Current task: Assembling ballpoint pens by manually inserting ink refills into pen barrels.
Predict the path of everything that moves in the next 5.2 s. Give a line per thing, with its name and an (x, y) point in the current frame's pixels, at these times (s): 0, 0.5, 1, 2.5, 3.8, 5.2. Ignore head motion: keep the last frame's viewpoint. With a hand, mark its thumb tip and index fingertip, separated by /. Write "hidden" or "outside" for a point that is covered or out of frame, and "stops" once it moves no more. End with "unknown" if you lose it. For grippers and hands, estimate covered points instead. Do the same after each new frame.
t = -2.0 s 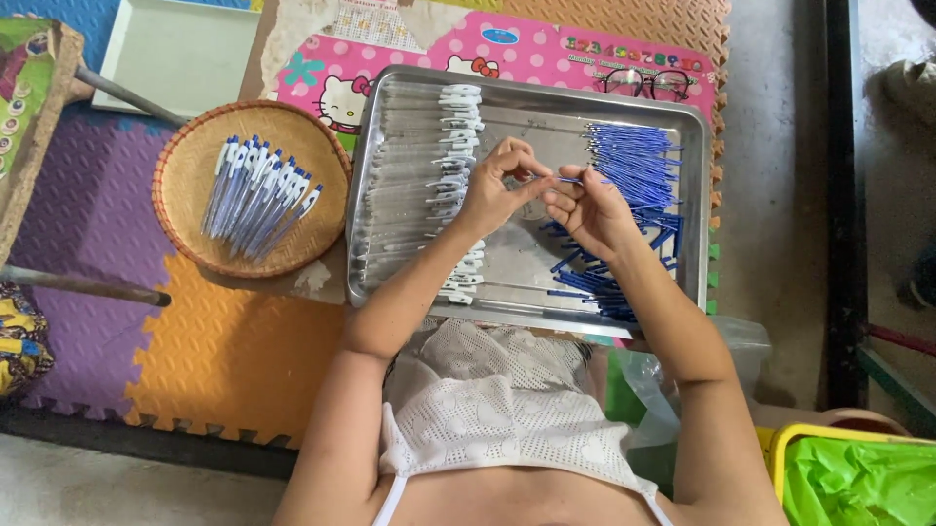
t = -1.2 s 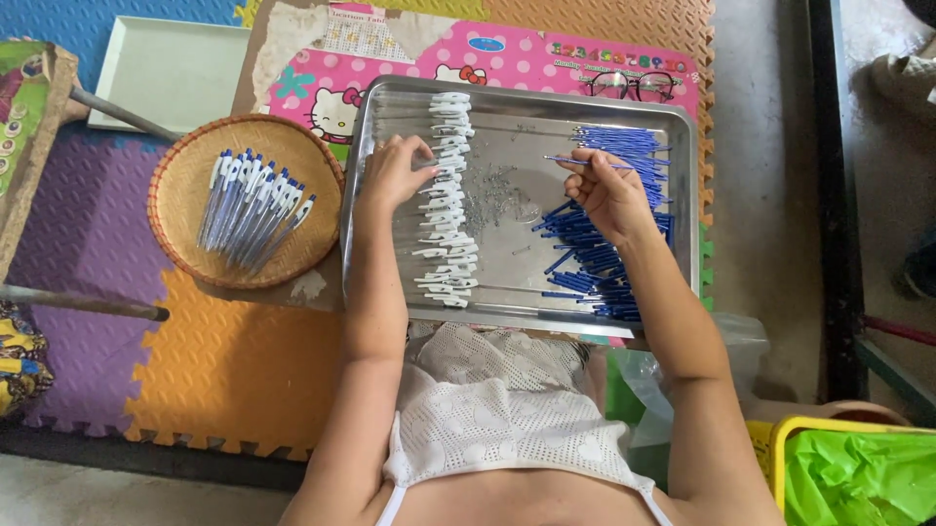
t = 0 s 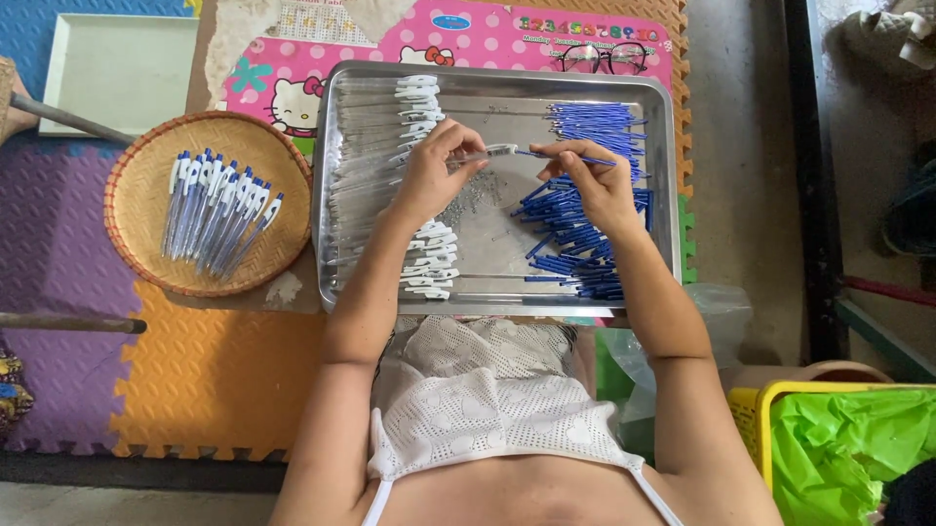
clear pen barrel with white clip: (475, 155) (501, 178) (509, 197) (507, 196) (518, 200) (526, 195)
dark blue pen plunger: hidden hidden hidden (568, 177) (558, 173) (567, 146)
left hand: (485, 160)/(484, 150) (505, 183)/(515, 168) (523, 194)/(529, 174) (512, 191)/(519, 175) (526, 205)/(529, 188) (527, 212)/(539, 196)
right hand: (565, 151)/(546, 148) (573, 152)/(561, 147) (545, 170)/(534, 134) (586, 171)/(571, 165) (576, 161)/(564, 142) (571, 159)/(570, 125)

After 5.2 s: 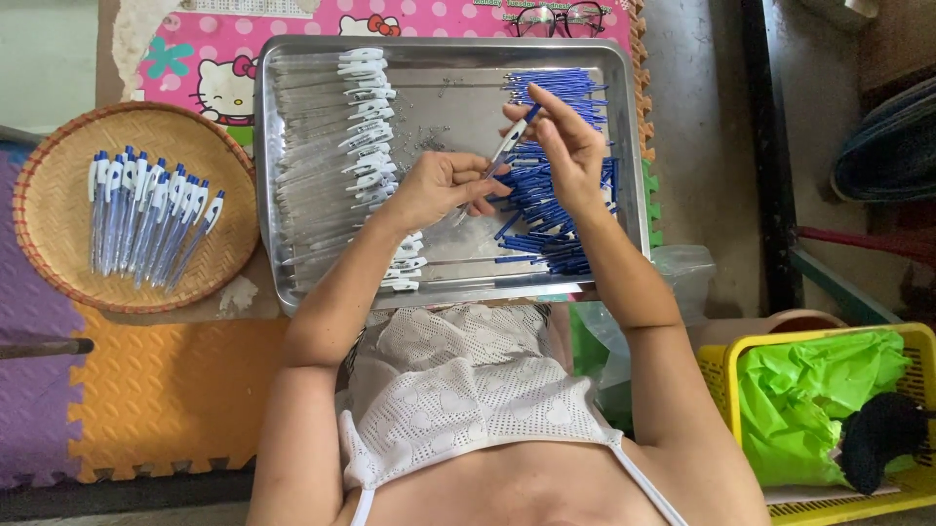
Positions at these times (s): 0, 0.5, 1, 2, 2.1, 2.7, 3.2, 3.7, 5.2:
clear pen barrel with white clip: (490, 169) (493, 154) (498, 154) stops
left hand: (492, 187)/(503, 169) (492, 178)/(496, 155) (492, 168)/(491, 160) (501, 172)/(493, 171) (504, 170)/(498, 169) (499, 167)/(498, 156) (498, 165)/(496, 145) (501, 165)/(500, 151) (501, 159)/(486, 137)
right hand: (536, 127)/(532, 89) (487, 155)/(512, 82) (544, 118)/(490, 130) (494, 150)/(491, 137) (512, 134)/(491, 142) (502, 143)/(489, 133) (508, 136)/(489, 141) (547, 101)/(496, 143) (527, 115)/(493, 142)

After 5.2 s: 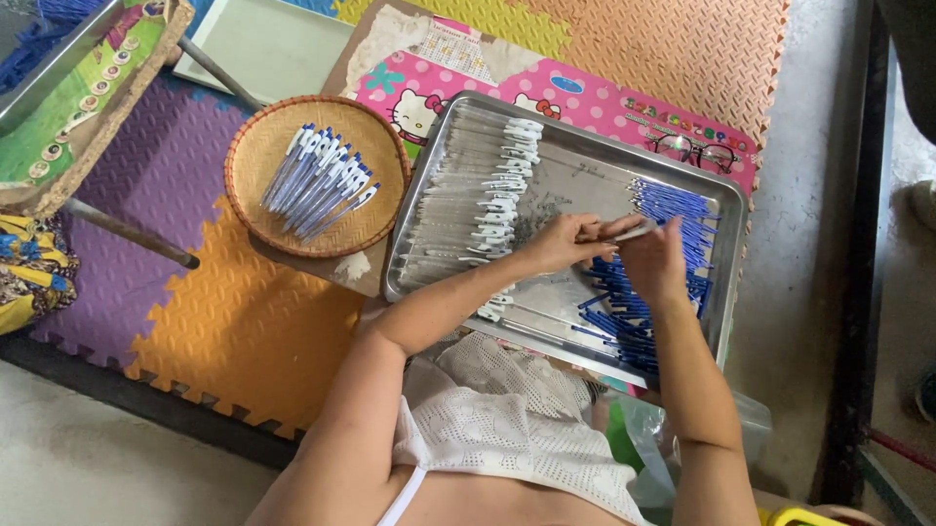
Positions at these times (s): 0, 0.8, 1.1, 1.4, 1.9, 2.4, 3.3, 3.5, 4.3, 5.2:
clear pen barrel with white clip: (613, 240) (611, 236) (610, 240) (613, 236) (486, 180) (295, 172) hidden hidden hidden hidden
left hand: (609, 247)/(599, 227) (610, 247)/(600, 244) (608, 247)/(595, 247) (610, 245)/(603, 243) (498, 191)/(504, 178) (315, 178)/(308, 164) (545, 231)/(540, 221) (545, 229)/(540, 221) (561, 215)/(553, 217) (576, 196)/(584, 182)
right hand: (648, 219)/(611, 230) (606, 231)/(603, 219) (669, 211)/(607, 226) (646, 217)/(607, 216) (748, 266)/(780, 219) (705, 332)/(719, 310) (663, 235)/(666, 215) (647, 226)/(655, 205) (658, 229)/(657, 223) (621, 218)/(605, 204)

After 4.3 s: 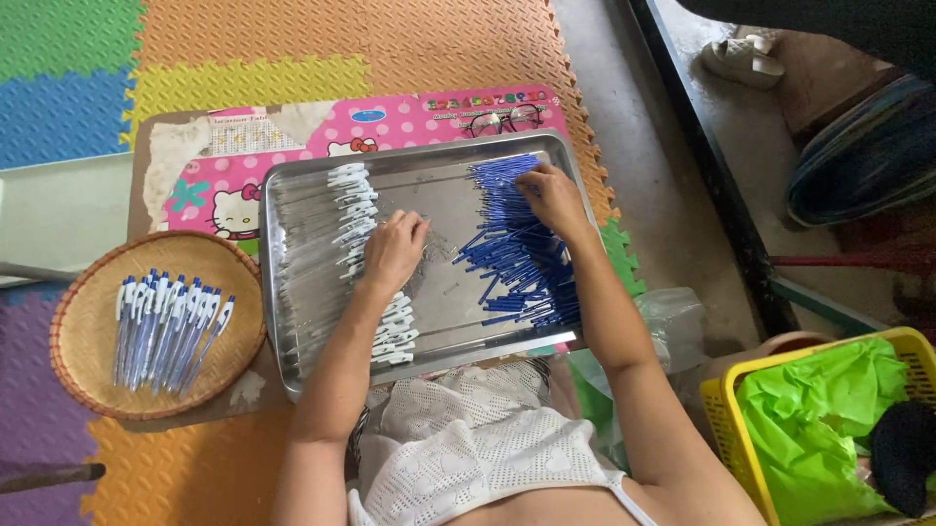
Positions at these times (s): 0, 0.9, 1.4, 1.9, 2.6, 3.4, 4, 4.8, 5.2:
clear pen barrel with white clip: hidden hidden hidden hidden (327, 217) (389, 233) (420, 250) (446, 256) (448, 251)
left hand: (424, 227)/(420, 231) (418, 210)/(419, 193) (430, 223)/(431, 205) (395, 220)/(389, 190) (343, 222)/(342, 215) (418, 232)/(430, 213) (441, 247)/(451, 234) (460, 256)/(472, 244) (467, 253)/(473, 238)
right hand: (519, 191)/(516, 186) (464, 213)/(441, 209) (457, 221)/(437, 224) (458, 222)/(448, 221) (462, 212)/(448, 207) (454, 218)/(438, 221) (463, 228)/(450, 189) (520, 206)/(502, 142) (478, 232)/(457, 163)

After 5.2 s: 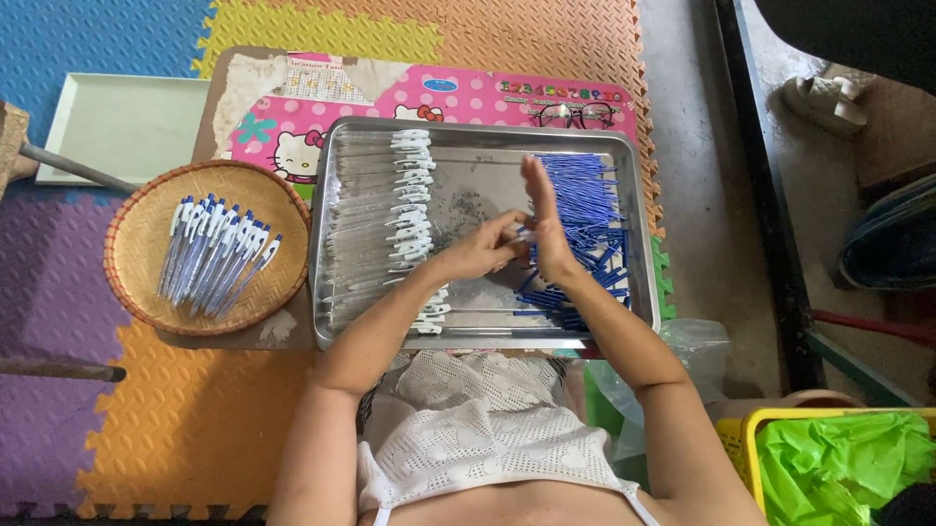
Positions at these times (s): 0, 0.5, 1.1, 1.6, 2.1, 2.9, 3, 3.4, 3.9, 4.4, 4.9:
clear pen barrel with white clip: (505, 240) (480, 218) (476, 215) (402, 174) (433, 185) (466, 196) (470, 201) (495, 216) (506, 224) stops
dark blue pen plunger: hidden hidden (532, 210) (539, 195) (533, 192) (518, 189) (523, 189) (563, 173) (558, 181) (533, 195) (534, 186)
left hand: (522, 245)/(532, 232) (495, 201)/(501, 179) (498, 198)/(506, 186) (419, 164)/(408, 129) (296, 40)/(314, 66) (492, 186)/(496, 184) (502, 195)/(500, 191) (512, 216)/(527, 201) (519, 228)/(535, 215) stops
right hand: (548, 223)/(536, 155) (578, 305)/(581, 287) (531, 223)/(528, 213) (542, 200)/(545, 190) (533, 199)/(538, 194) (518, 193)/(521, 179) (518, 195)/(518, 183) (571, 172)/(570, 163) (562, 179)/(562, 170) (539, 179)/(528, 186) (532, 179)/(522, 188)

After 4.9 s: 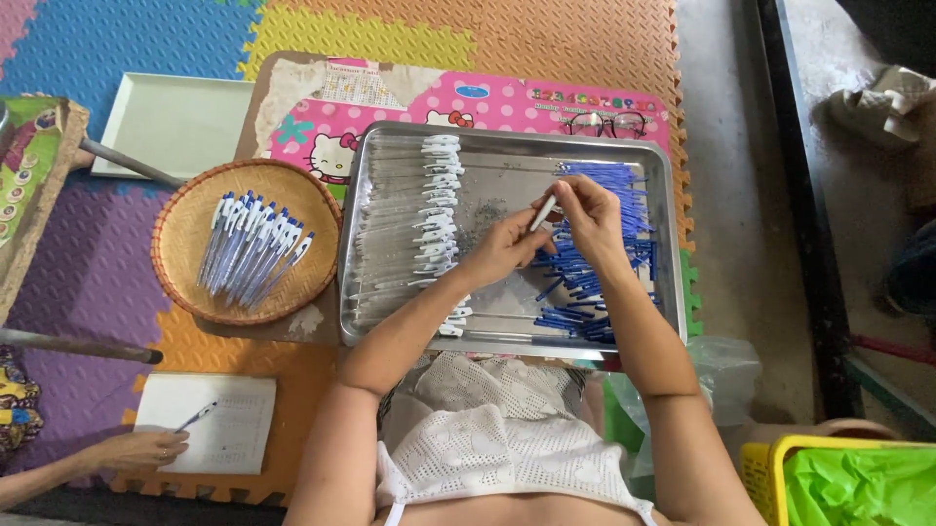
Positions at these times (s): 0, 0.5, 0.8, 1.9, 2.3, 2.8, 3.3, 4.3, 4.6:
left hand: (546, 233)/(556, 224) (541, 224)/(552, 226) (543, 227)/(556, 230) (541, 240)/(562, 237) (541, 241)/(558, 238) (540, 247)/(560, 244) (537, 250)/(558, 249) (536, 243)/(552, 242) (538, 233)/(547, 223)
right hand: (556, 186)/(545, 194) (559, 187)/(547, 179) (566, 180)/(563, 182) (570, 186)/(565, 186) (566, 191)/(560, 192) (573, 199)/(569, 197) (568, 202)/(563, 199) (563, 202)/(553, 192) (528, 213)/(546, 161)

